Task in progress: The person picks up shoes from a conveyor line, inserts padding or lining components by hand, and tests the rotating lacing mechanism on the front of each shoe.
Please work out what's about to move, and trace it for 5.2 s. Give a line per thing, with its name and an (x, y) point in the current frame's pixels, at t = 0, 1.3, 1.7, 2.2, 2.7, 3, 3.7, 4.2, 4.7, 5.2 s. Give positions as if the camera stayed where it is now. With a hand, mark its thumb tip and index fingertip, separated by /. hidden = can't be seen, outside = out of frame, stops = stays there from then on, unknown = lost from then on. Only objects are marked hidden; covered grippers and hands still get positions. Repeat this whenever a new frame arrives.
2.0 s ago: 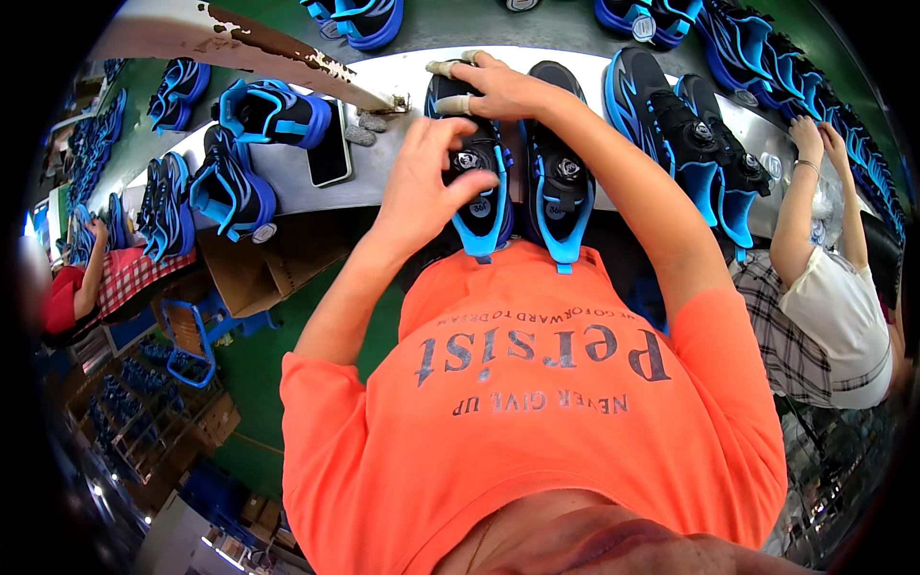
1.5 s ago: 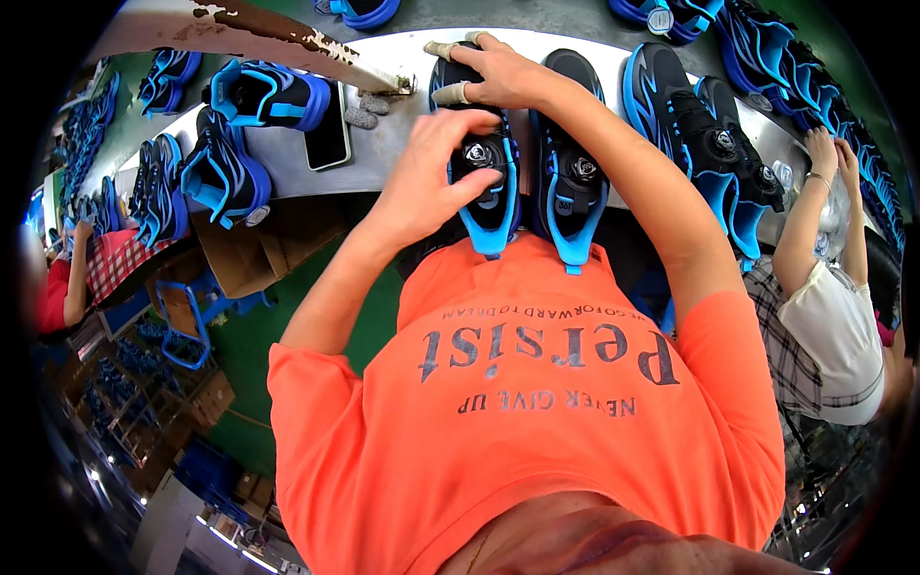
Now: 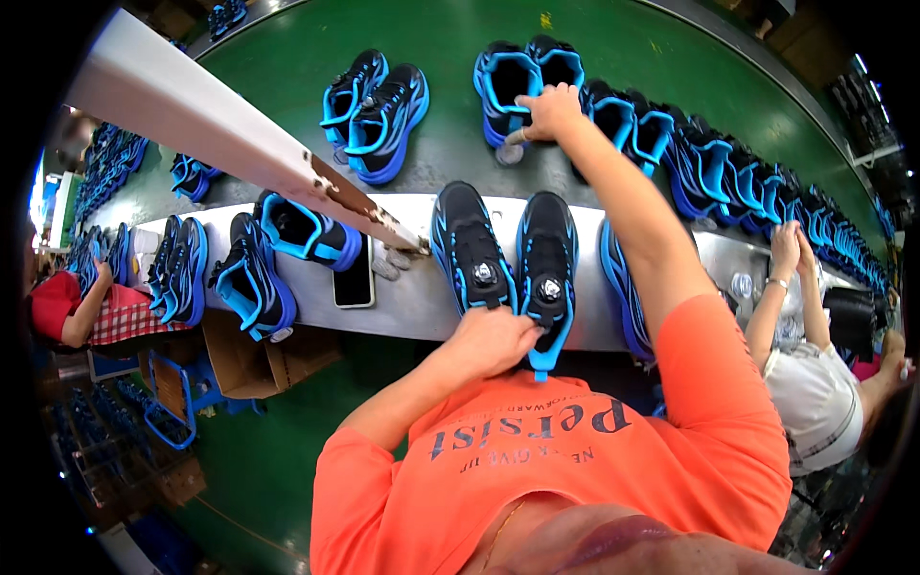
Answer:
black and blue dial sneaker (left foot): (473, 259) (450, 192) stops
black and blue dial sneaker (right foot): (546, 276) (534, 208) stops
black and blue dial sneaker (left foot): (505, 92) (489, 301) stops
black and blue dial sneaker (right foot): (558, 69) (556, 298) (556, 298) (550, 303) (555, 300) stops
left hand: (537, 334)/(527, 333) (488, 319)/(504, 292) (466, 350)/(492, 336) (492, 320)/(495, 295) (493, 325)/(494, 307) (485, 325)/(489, 294) (481, 320)/(490, 286) (488, 327)/(495, 287) (499, 325)/(490, 287) (486, 322)/(490, 288)
right hand: (511, 145)/(518, 104) (556, 300)/(556, 273) (567, 347)/(545, 328) (566, 330)/(549, 308) (555, 331)/(550, 303) (558, 325)/(551, 298) (564, 338)/(549, 308) (556, 331)/(551, 312) (565, 339)/(552, 299) (561, 336)/(549, 304)

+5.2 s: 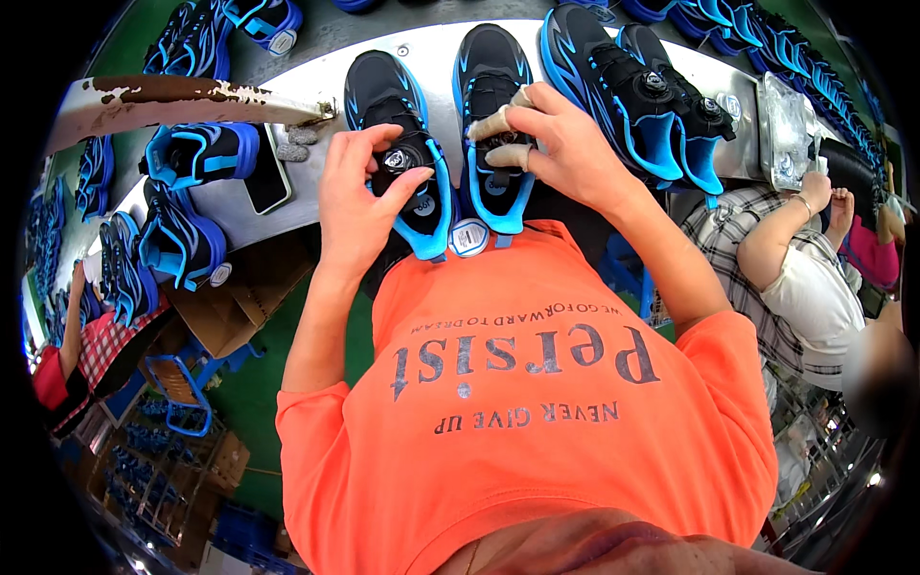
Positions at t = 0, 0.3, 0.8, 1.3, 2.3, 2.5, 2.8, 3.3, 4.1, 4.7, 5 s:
black and blue dial sneaker (left foot): (397, 147) (394, 154) (391, 156) (387, 144) (387, 136) (387, 144) (376, 127) outside (250, 30) stops
black and blue dial sneaker (right foot): (496, 125) (472, 131) (454, 138) (477, 140) (461, 130) (463, 129) (449, 117) outside (321, 0) stops
black and blue dial sneaker (left foot): outside outside outside outside outside (315, 14) outside outside (381, 202) (387, 192) (407, 186)
black and blue dial sneaker (right foot): outside outside outside outside outside outside outside outside (476, 147) (506, 153) (520, 149)
left hand: (406, 172)/(400, 132) (410, 177)/(401, 134) (402, 183)/(401, 137) (448, 246)/(456, 201) (498, 204)/(490, 192) (501, 208)/(490, 194) (484, 183)/(473, 180) outside (427, 188)/(436, 146) (426, 214)/(443, 180) (430, 202)/(447, 172)
right hand: (506, 167)/(480, 132) (509, 133)/(487, 86) (496, 126)/(478, 103) (515, 159)/(479, 121) outside outside unknown

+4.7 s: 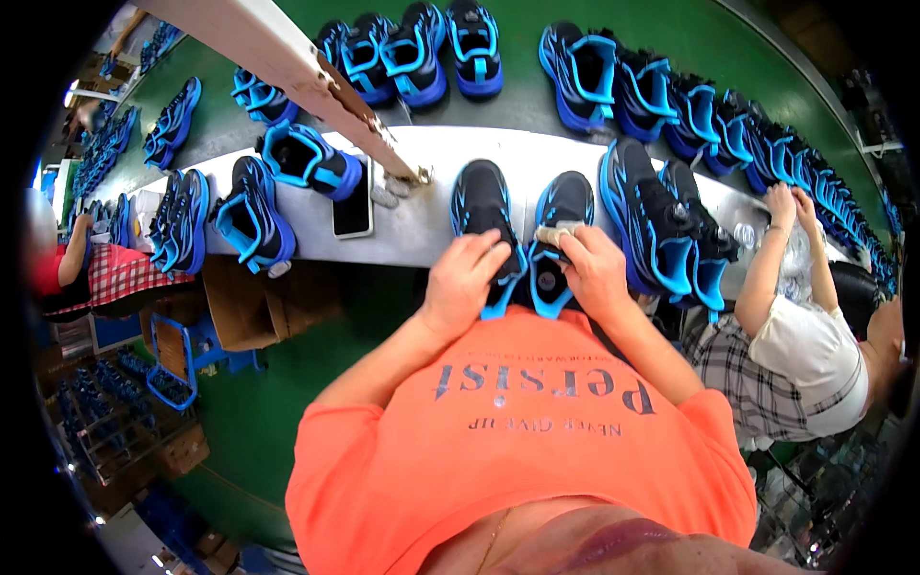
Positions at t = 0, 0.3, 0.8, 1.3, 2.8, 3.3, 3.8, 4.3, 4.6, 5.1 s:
black and blue dial sneaker (left foot): (484, 230) (493, 229) (491, 229) (495, 229) (539, 203) (539, 203) (539, 203) (504, 224) (500, 215) (500, 215)
black and blue dial sneaker (right foot): (558, 237) (567, 236) (543, 230) (548, 232) (562, 222) (559, 234) (562, 214) (555, 234) stops
left hand: (483, 275)/(506, 249) (489, 265)/(509, 245) (493, 272)/(508, 254) (506, 245)/(501, 232) (555, 267)/(580, 243) (556, 269)/(571, 225) (543, 258)/(555, 227) (502, 241)/(513, 223) (556, 287)/(559, 287) (558, 269)/(566, 275)
right hand: (567, 261)/(550, 236) (563, 274)/(548, 243) (543, 282)/(535, 272) (554, 258)/(542, 235) (579, 275)/(588, 220) (602, 260)/(585, 224) (573, 267)/(557, 244) (561, 257)/(551, 230) stops

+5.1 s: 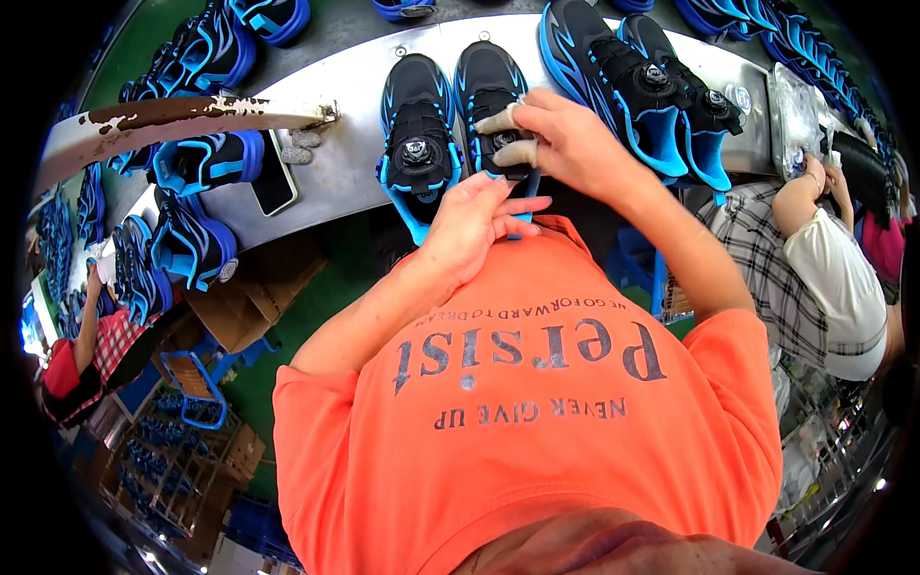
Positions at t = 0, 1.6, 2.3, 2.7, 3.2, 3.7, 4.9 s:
black and blue dial sneaker (left foot): (417, 144) (417, 144) (417, 144) (415, 151) (415, 150) (413, 152) (394, 134)
left hand: (511, 176)/(525, 179) (501, 162)/(521, 161) (465, 187)/(457, 155) (424, 165)/(425, 124) (422, 162)/(416, 109) (419, 173)/(428, 139) (415, 186)/(420, 165)
right hand: (509, 161)/(486, 127) (508, 150)/(481, 122) (483, 126)/(467, 90) (368, 107)/(353, 81) (373, 105)/(357, 82) (378, 104)/(361, 85) (357, 68)/(341, 39)

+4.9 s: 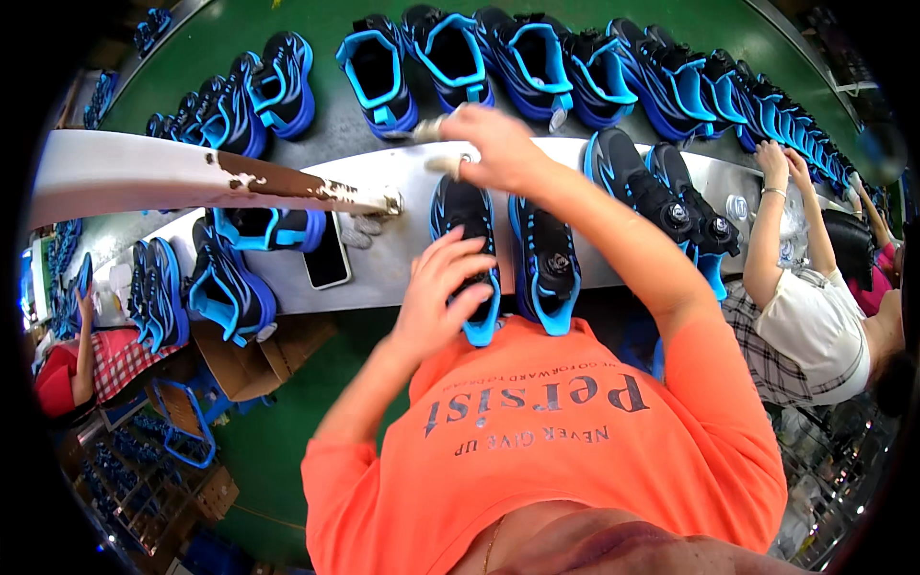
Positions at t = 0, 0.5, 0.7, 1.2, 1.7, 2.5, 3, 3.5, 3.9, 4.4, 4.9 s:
black and blue dial sneaker (left foot): (466, 244) (477, 225) (439, 154) (379, 23) (379, 82) stops
black and blue dial sneaker (right foot): (546, 262) (564, 238) (551, 178) (449, 19) (460, 121) stops
black and blue dial sneaker (left foot): (377, 78) (396, 63) (504, 35) (513, 32) (470, 235) (484, 236) (484, 233) (486, 234) (489, 238) stops
black and blue dial sneaker (right foot): (450, 59) (461, 38) (572, 28) (570, 74) (548, 232) (557, 233) (557, 227) (559, 228) (562, 230) stops
left hand: (480, 295)/(485, 276) (545, 301)/(539, 296) (490, 182)/(487, 207) (435, 55)/(419, 44) (463, 252)/(461, 204) (488, 267)/(513, 233) (487, 270)/(509, 229) (491, 265)/(509, 224) (500, 267)/(510, 233) (515, 256)/(509, 234) (505, 255)/(507, 225)
right hand: (433, 170)/(420, 136) (437, 110)/(436, 76) (538, 85)/(543, 53) (526, 76)/(533, 52) (544, 314)/(521, 274) (568, 269)/(557, 249) (579, 264)/(557, 238) (578, 261)/(556, 225) (571, 270)/(553, 242) (571, 263)/(553, 235) (573, 258)/(560, 233)

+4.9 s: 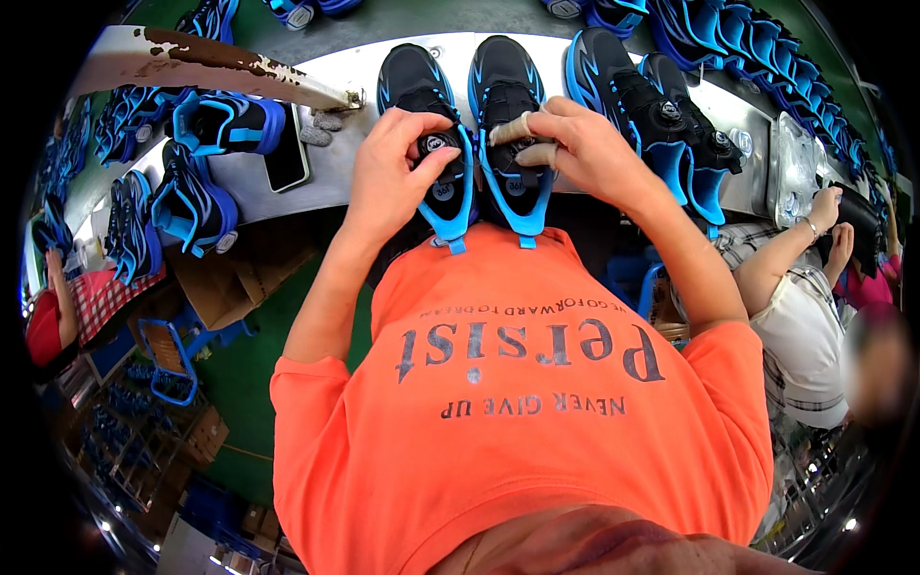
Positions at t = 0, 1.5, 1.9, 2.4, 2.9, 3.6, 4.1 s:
left hand: (443, 155)/(446, 123) (445, 155)/(434, 122) (441, 153)/(434, 124) (496, 205)/(508, 201) (517, 170)/(526, 179) (523, 177)/(537, 175) (509, 212)/(514, 210)
right hand: (523, 163)/(508, 134) (519, 171)/(507, 138) (523, 165)/(516, 133) (523, 139)/(508, 112) (526, 145)/(495, 120) (522, 169)/(507, 139) (517, 160)/(509, 126)

